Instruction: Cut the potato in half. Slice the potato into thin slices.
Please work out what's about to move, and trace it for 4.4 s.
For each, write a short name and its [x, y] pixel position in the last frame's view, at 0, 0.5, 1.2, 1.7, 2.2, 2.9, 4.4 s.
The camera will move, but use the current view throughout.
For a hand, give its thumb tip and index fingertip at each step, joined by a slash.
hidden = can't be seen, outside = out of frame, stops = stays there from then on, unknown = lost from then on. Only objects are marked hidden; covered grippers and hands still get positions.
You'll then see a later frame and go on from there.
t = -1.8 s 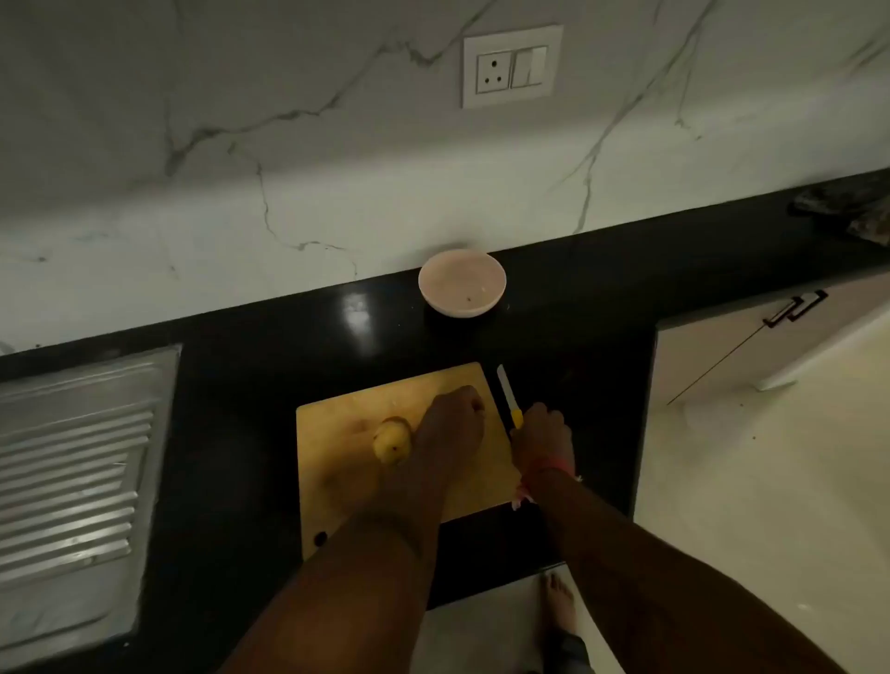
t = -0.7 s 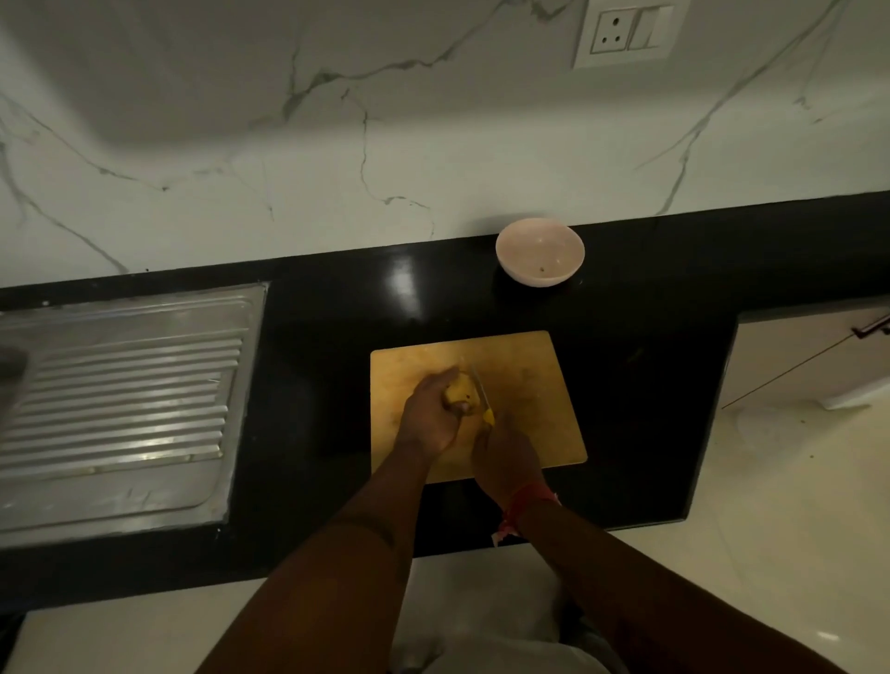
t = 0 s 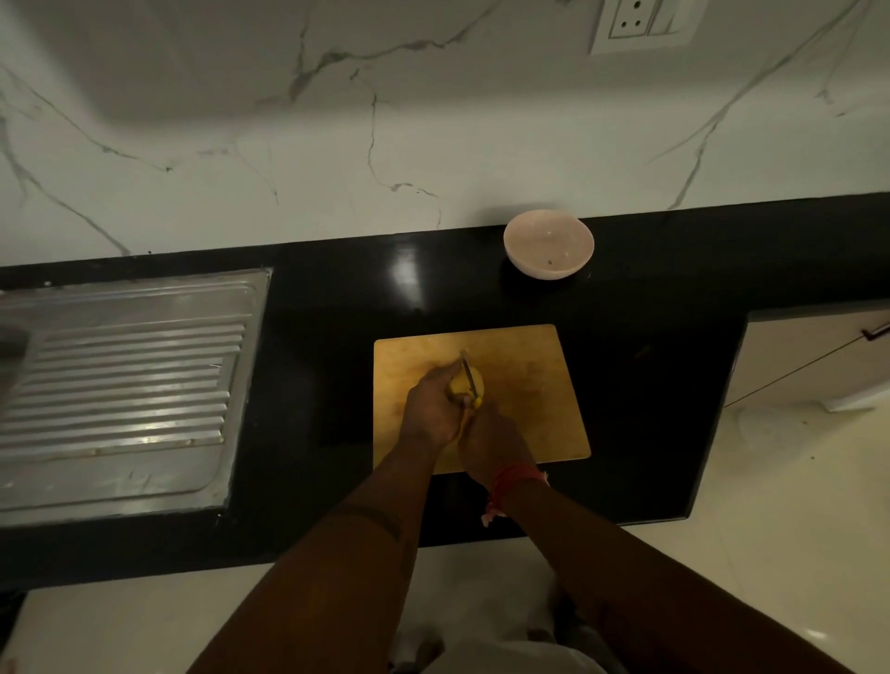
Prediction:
yellow-handled knife: [473, 388] [475, 392] [469, 387] [470, 397] [479, 413] [485, 400] [473, 377]
potato: [466, 384] [466, 384] [462, 376] [462, 373] [455, 372] [448, 373] [464, 384]
right hand: [470, 419]/[473, 417] [471, 425]/[473, 429] [462, 414]/[463, 424] [473, 434]/[471, 441] [490, 457]/[488, 456] [495, 431]/[496, 440] [473, 410]/[480, 397]

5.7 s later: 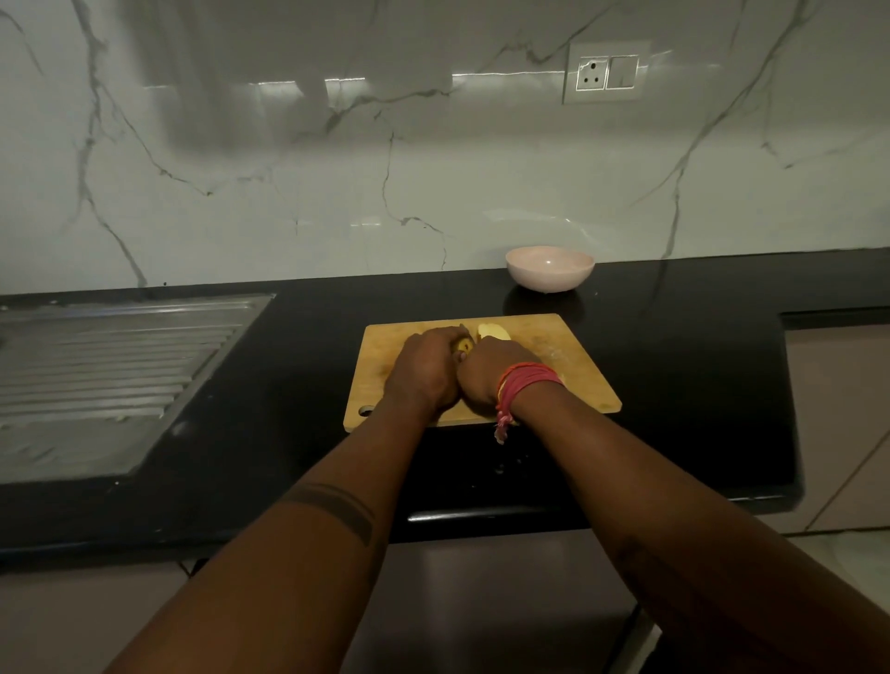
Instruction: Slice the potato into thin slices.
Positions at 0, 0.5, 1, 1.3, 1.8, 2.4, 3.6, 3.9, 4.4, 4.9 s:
yellow-handled knife: [470, 341] [487, 370] [486, 361] [481, 352] [467, 338] [479, 366] [458, 332] [466, 357] [482, 379] [464, 345]
right hand: [468, 363]/[475, 357] [493, 404]/[501, 425] [493, 392]/[504, 377] [485, 381]/[495, 361] [469, 357]/[479, 352] [487, 393]/[496, 401] [456, 346]/[466, 362] [472, 373]/[478, 377] [493, 409]/[501, 420] [468, 368]/[476, 371]

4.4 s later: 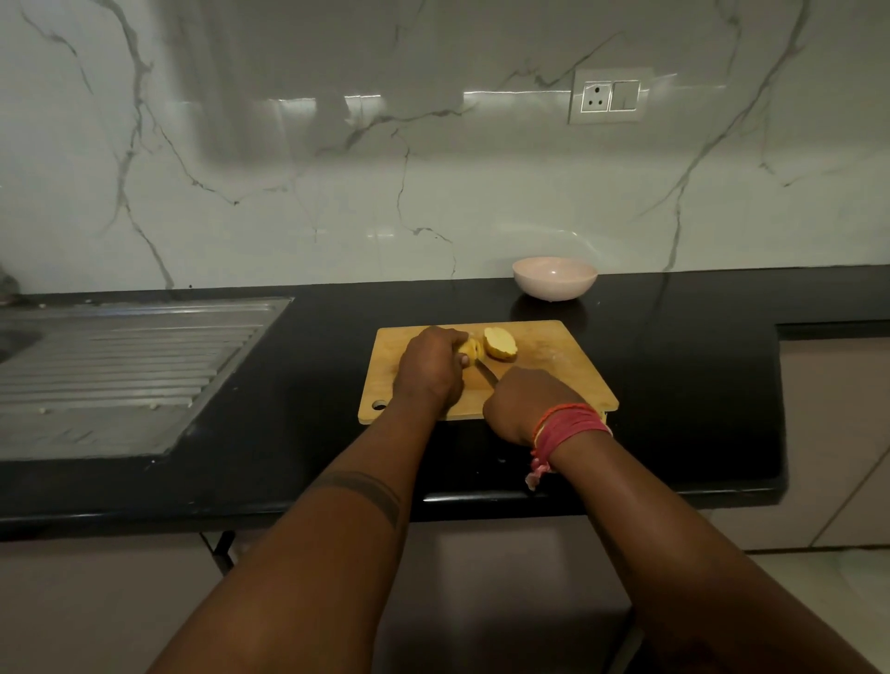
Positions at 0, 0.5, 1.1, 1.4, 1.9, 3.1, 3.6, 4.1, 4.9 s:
yellow-handled knife: [488, 375] [472, 344] [472, 359] [483, 374] [471, 347] [479, 355] [455, 337] [465, 362] [465, 350]
potato: [470, 350] [466, 354] [469, 350] [468, 350] [464, 354] [466, 354] [450, 348] [467, 350] [463, 353]
left hand: [458, 353]/[460, 325] [456, 351]/[455, 327] [457, 351]/[456, 327] [459, 350]/[457, 327] [452, 352]/[452, 329] [451, 353]/[450, 336] [449, 356]/[453, 339] [450, 352]/[449, 334] [449, 354]/[446, 337]
right hand: [498, 403]/[505, 413] [475, 365]/[483, 369] [476, 379]/[481, 387] [490, 403]/[497, 416] [474, 369]/[480, 379] [489, 378]/[494, 394] [457, 373]/[461, 376] [468, 385]/[475, 395] [469, 370]/[474, 385]

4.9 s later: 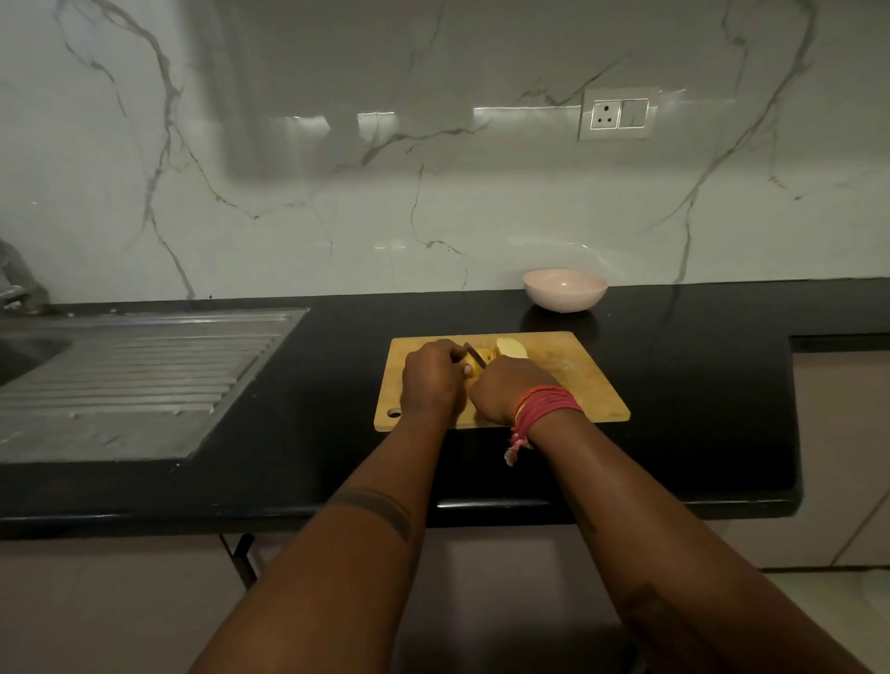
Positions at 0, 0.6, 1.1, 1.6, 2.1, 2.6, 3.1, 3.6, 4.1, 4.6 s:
yellow-handled knife: [478, 360] [474, 366] [490, 388] [478, 360] [470, 354] [486, 382] [483, 361] [475, 359] [465, 352] [479, 378]
right hand: [483, 380]/[487, 394] [479, 400]/[483, 402] [500, 417]/[509, 432] [482, 379]/[491, 388] [476, 389]/[478, 394] [495, 412]/[502, 428] [493, 382]/[496, 397] [480, 382]/[485, 395] [471, 386]/[469, 392] [488, 404]/[493, 422]

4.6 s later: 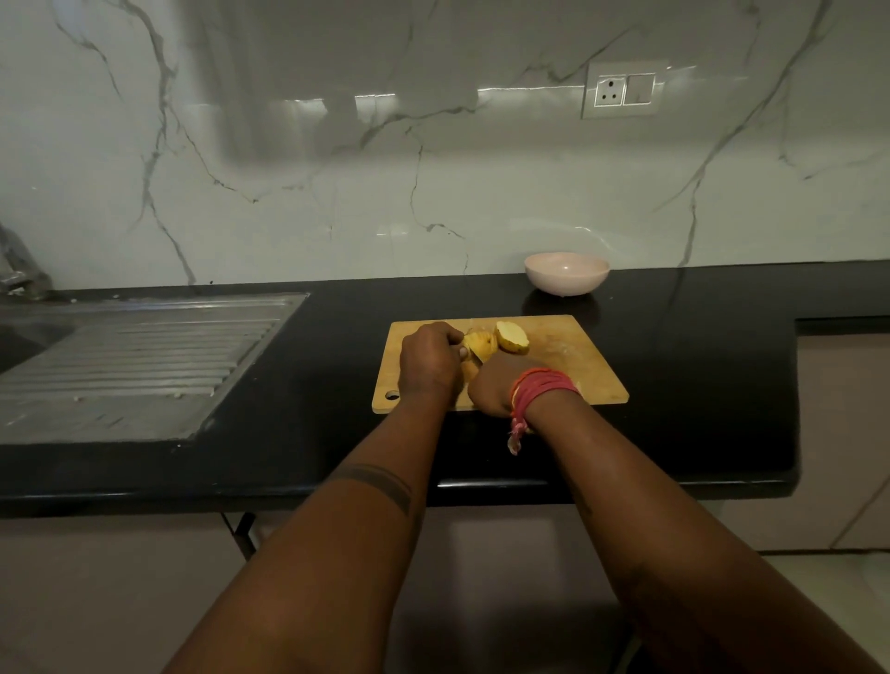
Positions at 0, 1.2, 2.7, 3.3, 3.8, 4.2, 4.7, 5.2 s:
yellow-handled knife: [476, 360] [461, 341] [459, 348] [468, 362] [511, 344] [545, 329] [577, 338] [588, 349]
potato half: [512, 338] [512, 338] [512, 338] [512, 338] [512, 338] [513, 331] [544, 341] [557, 357]
left hand: [458, 346]/[460, 336] [445, 345]/[455, 338] [448, 348]/[455, 347] [450, 347]/[454, 347] [453, 351]/[453, 331] [529, 335]/[488, 322] [535, 352]/[547, 322] [556, 365]/[561, 333]
right hand: [484, 386]/[489, 404] [469, 377]/[470, 383] [465, 375]/[469, 380] [485, 381]/[487, 407] [525, 369]/[524, 377] [546, 352]/[546, 367] [578, 366]/[575, 381] [592, 375]/[595, 392]

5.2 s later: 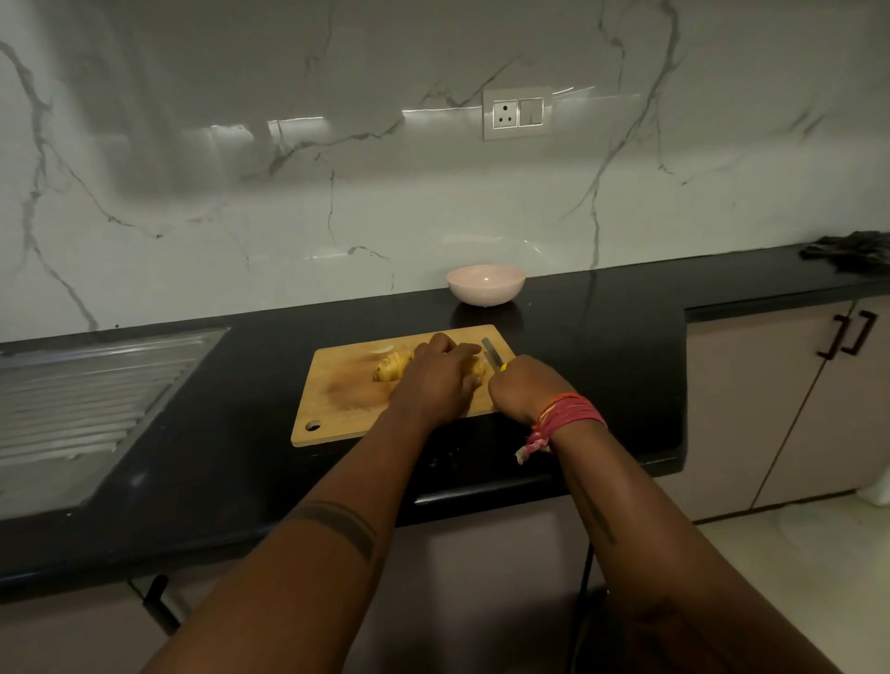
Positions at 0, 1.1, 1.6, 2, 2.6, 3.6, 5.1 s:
yellow-handled knife: [495, 357] [477, 351] [485, 373] [498, 375] [473, 351] [488, 370] [470, 355]
left hand: [474, 375]/[476, 344] [467, 364]/[474, 339] [470, 367]/[471, 343] [471, 366]/[469, 342] [463, 367]/[470, 342] stops
right hand: [503, 381]/[505, 397] [481, 380]/[480, 346] [479, 410]/[483, 387] [496, 403]/[494, 374] [473, 372]/[473, 363] [485, 394]/[486, 359] [471, 378]/[467, 356]

